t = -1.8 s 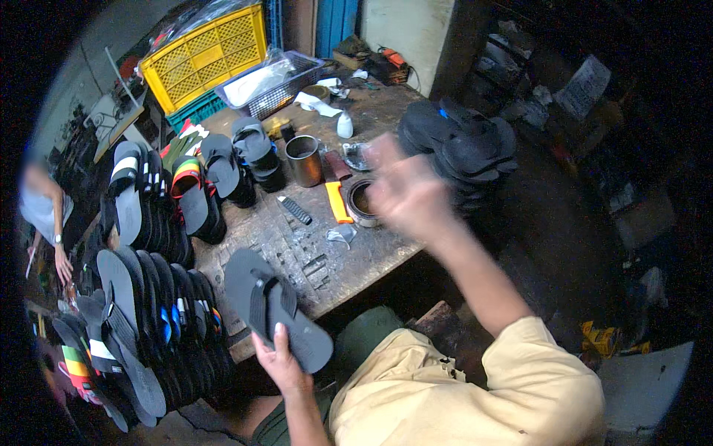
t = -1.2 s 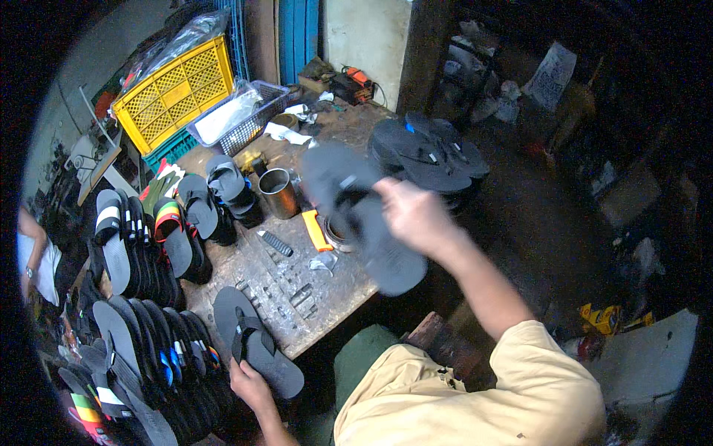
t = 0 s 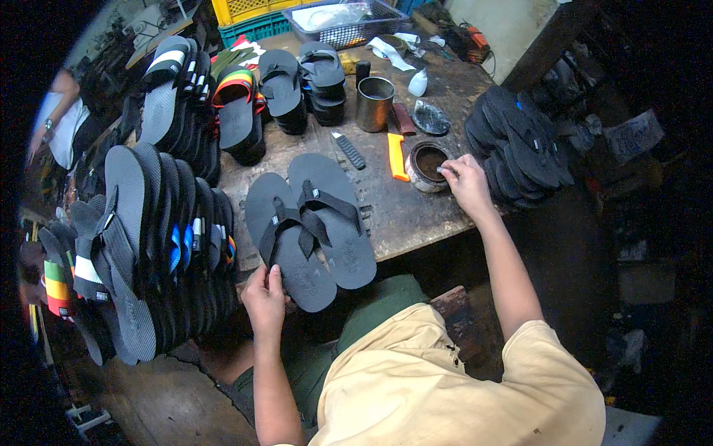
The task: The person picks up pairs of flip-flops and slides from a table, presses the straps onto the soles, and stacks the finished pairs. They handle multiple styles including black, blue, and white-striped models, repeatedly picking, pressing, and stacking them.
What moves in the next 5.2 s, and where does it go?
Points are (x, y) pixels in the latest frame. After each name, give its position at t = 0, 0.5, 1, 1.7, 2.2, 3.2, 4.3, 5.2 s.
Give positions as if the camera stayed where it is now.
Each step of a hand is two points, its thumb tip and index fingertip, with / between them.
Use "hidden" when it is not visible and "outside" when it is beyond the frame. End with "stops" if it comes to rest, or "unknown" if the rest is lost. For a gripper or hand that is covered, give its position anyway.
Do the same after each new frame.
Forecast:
black flip-flop: (287, 242) (293, 245) (292, 242) (294, 242) (288, 253) (289, 261) (289, 266) (297, 240)
small gray cloth: (442, 171) (333, 252) (348, 273) (374, 230) (394, 199) stops
small thread snips: (365, 210) hidden hidden hidden (362, 278) (361, 299) (348, 290) (336, 304)
left hand: (271, 268)/(271, 270) (317, 215)/(309, 191) (318, 215)/(312, 190) (323, 238)/(294, 202) (298, 257)/(283, 237) (301, 269)/(287, 249) (302, 269)/(288, 250) (302, 255)/(284, 232)
right hand: (446, 167)/(447, 163) (349, 257)/(336, 252) (355, 275)/(349, 274) (380, 235)/(371, 225) (360, 283)/(354, 285) (360, 300)/(355, 291) (343, 290)/(344, 280) (356, 311)/(352, 302)

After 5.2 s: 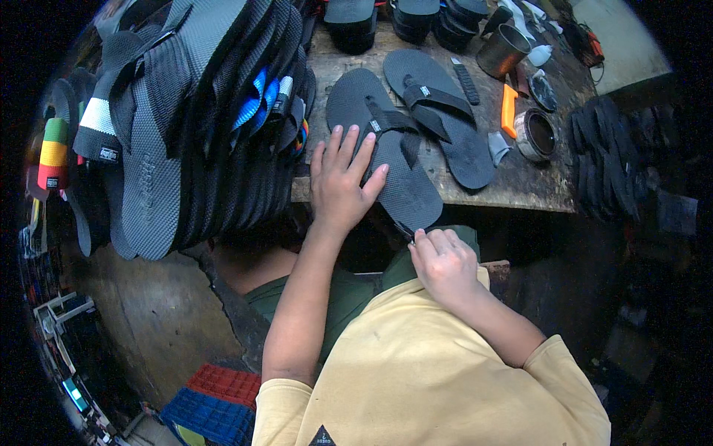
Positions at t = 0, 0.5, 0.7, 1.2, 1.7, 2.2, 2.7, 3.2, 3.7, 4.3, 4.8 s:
black flip-flop: (384, 151) (383, 148) (376, 141) (359, 140) (361, 138) (360, 130) (415, 212) (407, 214) (425, 259) (453, 214) (424, 152)
black flip-flop: (439, 117) (439, 117) (439, 117) (434, 117) (438, 118) (369, 161) (425, 231) (418, 232) (427, 235) (476, 242) (445, 168)
small thread snips: (408, 235) (458, 203) (484, 127) (449, 107) (467, 130) (485, 156) (504, 187) (502, 189) (512, 213) (540, 182) (509, 153)
left hand: (381, 169)/(371, 136) (393, 175)/(356, 138) (421, 172)/(396, 133) (377, 163)/(367, 142) (410, 195)/(394, 153) (385, 214)/(360, 207) (357, 264)/(339, 251) (289, 241)/(317, 223) (379, 261)/(337, 204) (433, 288)/(421, 217) (383, 204)/(364, 173)
right hand: (421, 250)/(422, 239) (451, 209)/(459, 197) (463, 132)/(483, 108) (438, 113)/(442, 116) (460, 109)/(454, 86) (399, 184)/(407, 146) (486, 200)/(477, 174) (489, 172)/(471, 170) (494, 225)/(486, 198) (512, 188)/(516, 155) (499, 149)/(513, 119)

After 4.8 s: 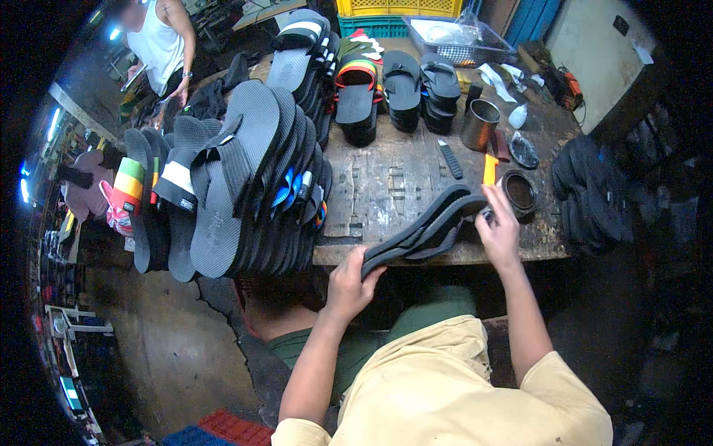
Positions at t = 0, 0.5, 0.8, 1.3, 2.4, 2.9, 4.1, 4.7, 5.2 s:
black flip-flop: (414, 223) (418, 205) (365, 206) (73, 266) (169, 188) (185, 194) (179, 159) stops
black flip-flop: (429, 234) (430, 219) (388, 231) (42, 328) (124, 208) (146, 207) (190, 147) stops
small thread snips: (488, 214) (485, 217) (495, 229) (481, 220) (471, 225) (467, 227) (429, 221) hidden hidden
black flip-flop: hidden hidden hidden hidden hidden hidden (594, 204) (515, 164) (359, 251)
black flip-flop: hidden hidden hidden hidden hidden hidden (582, 170) (508, 229) (414, 220)
left hand: (383, 266)/(366, 242) (401, 243)/(379, 218) (337, 263)/(314, 229) (109, 337)/(111, 322) (148, 242)/(152, 228) (166, 244)/(181, 259) (186, 264)/(194, 252) (332, 309)/(335, 287) (367, 289)/(333, 259)
right hand: (480, 212)/(488, 184) (462, 216)/(455, 205) (497, 203)/(486, 194) (462, 219)/(458, 213) (455, 224)/(452, 218) (453, 226)/(451, 220) (606, 189)/(613, 196) (555, 197)/(550, 189) (474, 216)/(473, 199)

